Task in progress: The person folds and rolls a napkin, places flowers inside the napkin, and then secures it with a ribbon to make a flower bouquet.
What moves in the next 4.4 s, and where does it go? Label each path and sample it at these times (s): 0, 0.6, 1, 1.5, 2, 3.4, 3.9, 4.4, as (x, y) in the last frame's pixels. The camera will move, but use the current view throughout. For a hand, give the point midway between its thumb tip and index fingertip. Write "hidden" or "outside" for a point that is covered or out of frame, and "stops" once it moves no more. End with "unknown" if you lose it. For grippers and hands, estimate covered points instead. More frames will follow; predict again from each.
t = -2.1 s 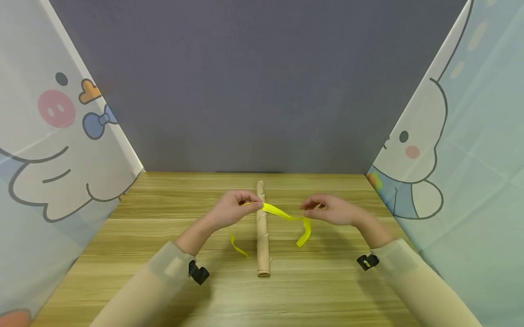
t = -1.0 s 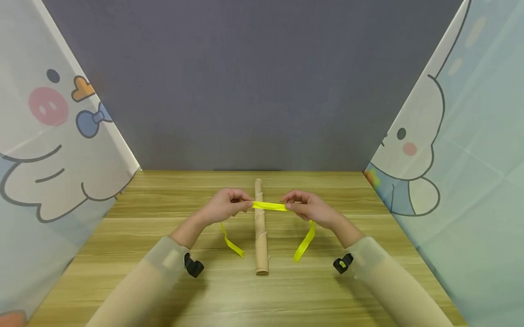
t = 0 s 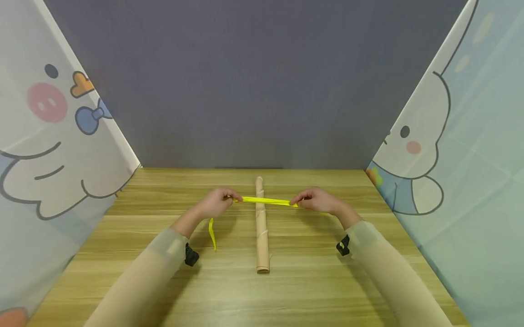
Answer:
yellow ribbon: (266, 201) (261, 175) (264, 180) (264, 187) (255, 190) (253, 193) (252, 193) (252, 188)
left hand: (234, 201) (246, 179) (251, 188) (257, 202) (256, 205) (253, 209) (254, 211) (250, 201)
right hand: (295, 206) (273, 181) (265, 187) (262, 199) stops

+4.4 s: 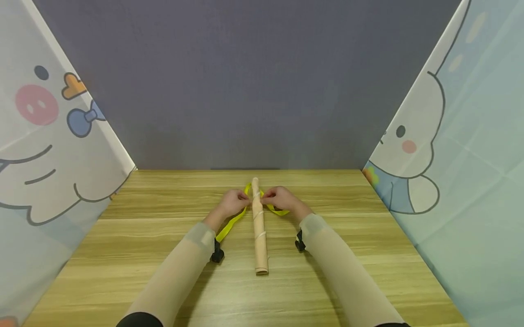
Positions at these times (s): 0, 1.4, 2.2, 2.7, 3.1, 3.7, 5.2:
yellow ribbon: (249, 189) (252, 192) (251, 191) (252, 193) (262, 196) (251, 194) (263, 196)
left hand: (247, 203) (254, 215) (251, 213) (255, 216) (258, 220) (258, 223) (249, 188)
right hand: (261, 202) (261, 210) stops

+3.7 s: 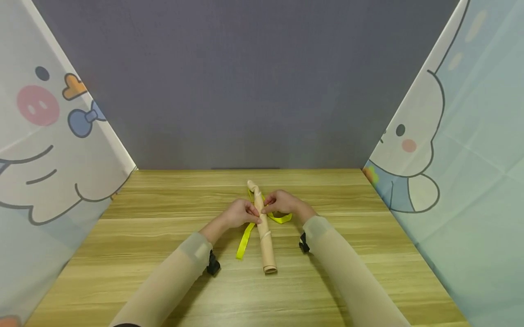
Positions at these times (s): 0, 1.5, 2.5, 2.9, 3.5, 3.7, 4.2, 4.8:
yellow ribbon: (251, 193) (263, 196) (263, 196) (263, 196) (263, 195) (263, 195) (249, 184) (252, 188)
left hand: (258, 223) (249, 187) (248, 191) (247, 189) (250, 189) (251, 189) (252, 190) (251, 198)

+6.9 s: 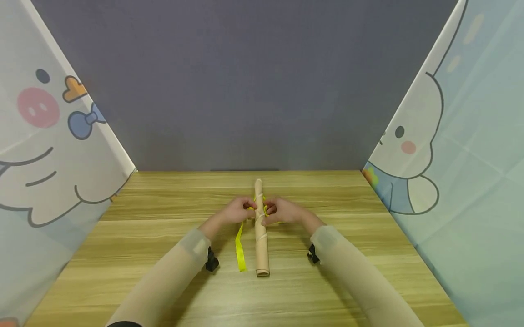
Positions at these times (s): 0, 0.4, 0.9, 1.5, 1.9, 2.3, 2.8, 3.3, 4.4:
yellow ribbon: (255, 202) (253, 209) (252, 218) (252, 222) (251, 224) (251, 231) (252, 234) (253, 236) (254, 224)
left hand: (254, 214) (255, 220) (254, 225) (256, 232) (256, 235) (255, 241) (256, 244) (257, 246) (228, 227)
right hand: (261, 214) (260, 217) (261, 225) (260, 232) (260, 236) (262, 243) (262, 243) (263, 246) (290, 222)

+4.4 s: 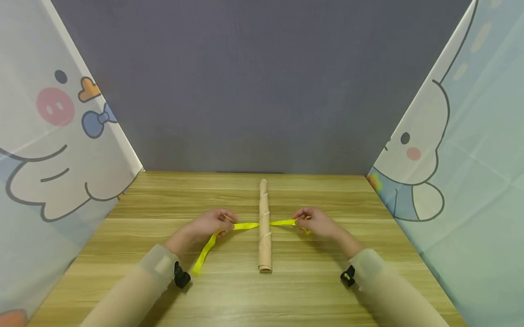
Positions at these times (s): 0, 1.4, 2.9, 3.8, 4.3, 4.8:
yellow ribbon: (259, 225) (270, 225) (264, 218) (267, 213) (267, 208) (265, 210)
left hand: (233, 227) (213, 226) (216, 192) (260, 188) stops
right hand: (295, 225) (332, 230) (324, 196) (276, 192) (264, 194) (265, 194)

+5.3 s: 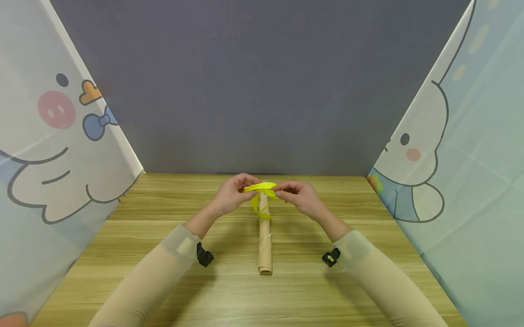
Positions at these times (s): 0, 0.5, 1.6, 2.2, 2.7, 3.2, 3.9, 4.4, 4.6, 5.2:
left hand: (257, 190) (244, 191) (222, 207) (219, 215) (228, 200) (247, 186) (264, 211) (265, 216) stops
right hand: (274, 193) (291, 192) (310, 201) (315, 206) (309, 199) (302, 196) stops

